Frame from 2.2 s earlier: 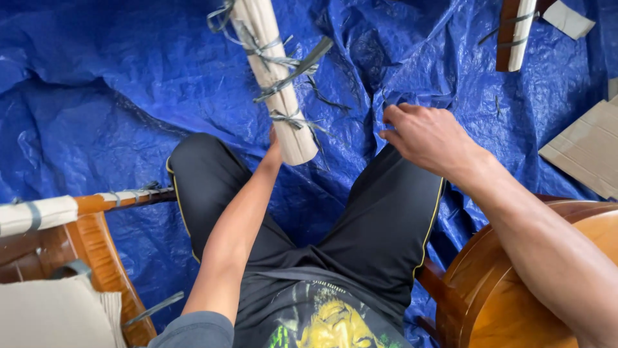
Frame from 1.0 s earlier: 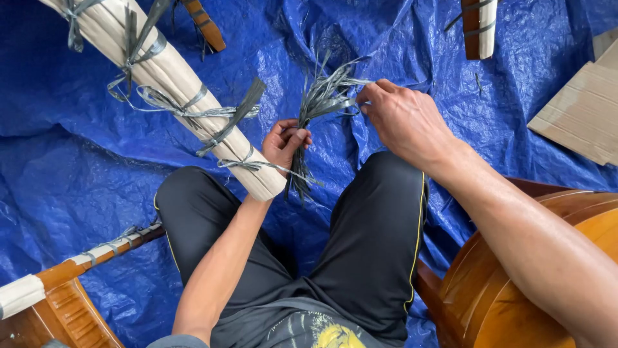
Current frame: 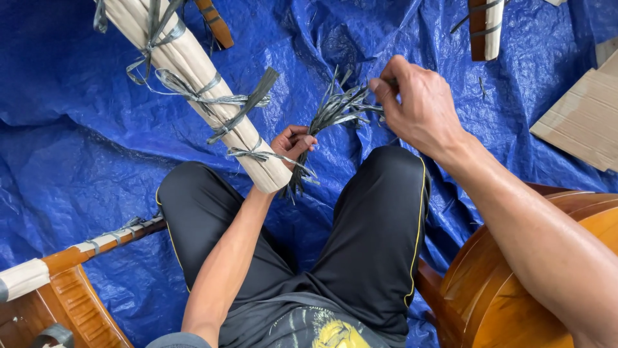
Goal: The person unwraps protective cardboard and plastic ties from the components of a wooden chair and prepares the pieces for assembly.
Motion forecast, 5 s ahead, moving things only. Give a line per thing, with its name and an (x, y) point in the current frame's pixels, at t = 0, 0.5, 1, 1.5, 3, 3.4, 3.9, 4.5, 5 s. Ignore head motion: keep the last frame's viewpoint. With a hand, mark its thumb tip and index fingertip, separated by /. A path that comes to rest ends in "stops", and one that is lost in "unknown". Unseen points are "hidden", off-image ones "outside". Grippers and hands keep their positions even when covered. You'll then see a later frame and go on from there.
bundle of grey plastic ties: (319, 124) (301, 130) (295, 133) (292, 143) stops
single grey plastic tie: (377, 97) (417, 57) (389, 75) (304, 140) (258, 212) (241, 195) (257, 206) (265, 176) (259, 171)
left hand: (311, 138)/(312, 132) (295, 144)/(289, 139) (267, 148)/(272, 143) (250, 130)/(276, 121) (262, 197)/(260, 186) (247, 194)/(234, 188) (264, 203)/(252, 202) (260, 169)/(263, 181) (228, 178)/(237, 175)
right hand: (373, 83)/(387, 85) (423, 42)/(435, 60) (382, 65)/(386, 69) (299, 134)/(298, 136) (270, 206)/(270, 196) (272, 186)/(261, 176) (273, 191)/(261, 185) (276, 186)/(270, 180) (282, 175)/(286, 170)

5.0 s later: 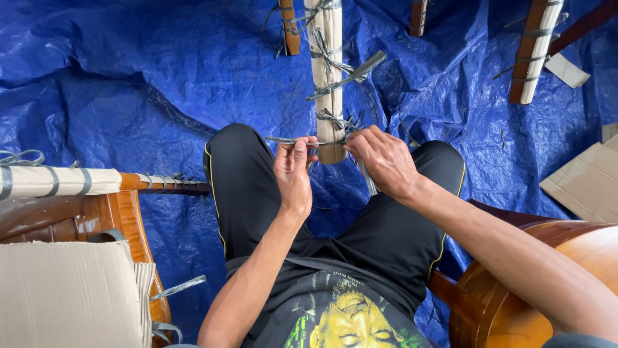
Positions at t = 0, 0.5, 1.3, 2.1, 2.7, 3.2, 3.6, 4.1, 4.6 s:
bundle of grey plastic ties: (351, 134) (351, 134) (351, 134) (351, 134) (351, 134) (351, 134) (351, 134) (358, 139) (377, 141)
left hand: (300, 143)/(306, 143) (298, 146)/(304, 147) (321, 137)/(319, 137) (329, 145)/(324, 145) (306, 138)/(311, 140) (302, 161)/(298, 153) (316, 169)/(305, 155) (317, 178)/(314, 169) (337, 180)/(337, 168)
right hand: (348, 150)/(354, 146) (352, 156)/(347, 148) (332, 149)/(330, 146) (340, 149)/(341, 142) (353, 157)/(347, 150) (409, 180)/(421, 161) (398, 184)/(410, 168) (390, 199)/(397, 180) (397, 168)/(411, 163)

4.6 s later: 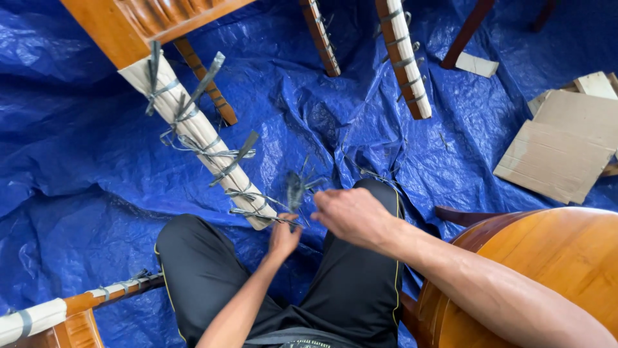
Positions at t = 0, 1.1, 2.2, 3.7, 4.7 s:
bundle of grey plastic ties: (294, 195) (335, 135) (401, 18) outside outside
wooden armchair wrapped in cardboard: (174, 48) (174, 48) hidden outside outside
left hand: (299, 227)/(296, 215) (286, 144)/(288, 126) unknown
right hand: (313, 217)/(327, 208) (335, 156)/(348, 165) (387, 60)/(359, 79) (569, 89)/(502, 116) outside

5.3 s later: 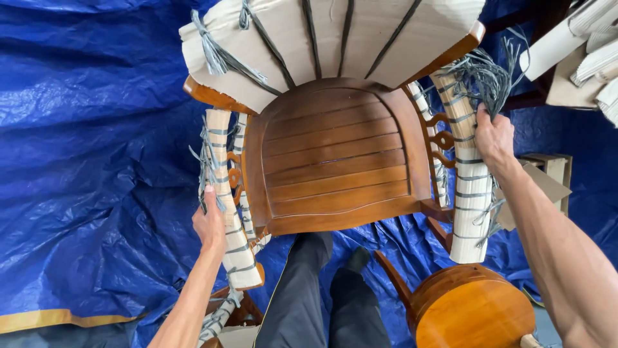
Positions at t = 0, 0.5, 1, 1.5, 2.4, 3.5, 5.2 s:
bundle of grey plastic ties: (491, 92) (515, 135) (512, 132) (514, 154) (512, 173) (522, 201) (601, 173)
wooden armchair wrapped in cardboard: (333, 155) (355, 186) (350, 177) (346, 180) (318, 186) (327, 175) (318, 189)
left hand: (209, 188)/(217, 194) (253, 250)/(254, 252) (253, 247)/(253, 247) (254, 244)/(256, 251) (248, 245)/(231, 266) (521, 206)/(517, 194) unknown
right hand: (483, 105)/(478, 126) (507, 150)/(503, 165) (504, 148)/(499, 166) (520, 184)/(531, 178) (524, 208)/(536, 195) (507, 208)/(528, 213) (593, 171)/(591, 167)

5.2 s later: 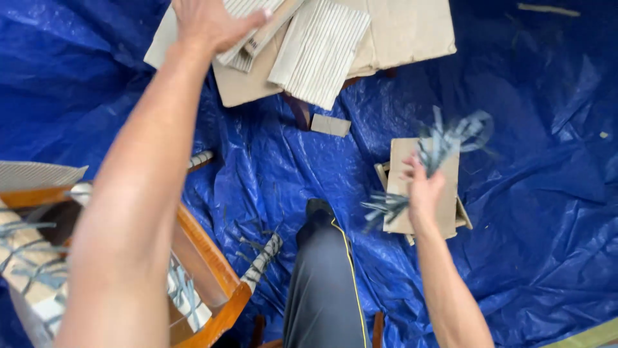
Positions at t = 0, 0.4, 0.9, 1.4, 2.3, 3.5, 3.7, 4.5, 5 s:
bundle of grey plastic ties: (433, 159) (369, 63) (361, 67) (358, 63) (350, 129) (358, 142) (383, 157) outside outside
stack of corrugated cardboard strips: (275, 29) (280, 22) (288, 25) (285, 41) (279, 132) (305, 133) (318, 148) outside outside
long folded cardboard strip: (166, 41) (166, 41) (166, 41) (166, 41) (166, 41) (212, 4) (211, 41) outside (24, 308)
right hand: (419, 159)/(419, 153) (345, 66)/(372, 58) (336, 73)/(347, 69) (339, 68)/(338, 68) (328, 140)/(317, 143) (302, 154)/(316, 144) (321, 173)/(343, 151) outside outside

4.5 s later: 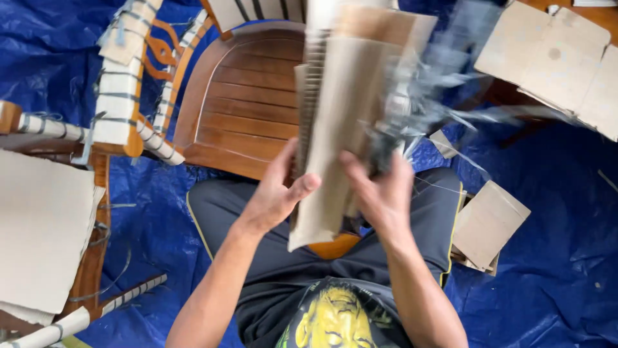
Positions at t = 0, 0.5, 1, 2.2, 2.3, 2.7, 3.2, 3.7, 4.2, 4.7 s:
bundle of grey plastic ties: (401, 121) (325, 113) (310, 143) (309, 121) stops
stack of corrugated cardboard strips: (343, 126) (273, 122) (269, 116) (291, 117) (292, 111) (290, 114) (284, 124) stops
long folded cardboard strip: (323, 106) (251, 65) (253, 65) (298, 94) (295, 72) (276, 46) (279, 59) (278, 60) (286, 62) (286, 62)
left hand: (319, 170)/(327, 141) (270, 134)/(267, 126) (272, 148)/(237, 128) (274, 127)/(266, 107) (274, 124)/(267, 109) (281, 125)/(273, 119) (271, 138)/(257, 127) (265, 153)/(251, 142) (271, 158)/(256, 147) (272, 160)/(256, 148)
right hand: (349, 158)/(361, 152) (314, 118)/(311, 116) (306, 146)/(317, 129) (284, 126)/(285, 117) (287, 124)/(294, 112) (295, 126)/(308, 117) (289, 169)/(292, 150) (337, 173)/(334, 165) (345, 146)/(346, 136) (344, 150)/(345, 143)

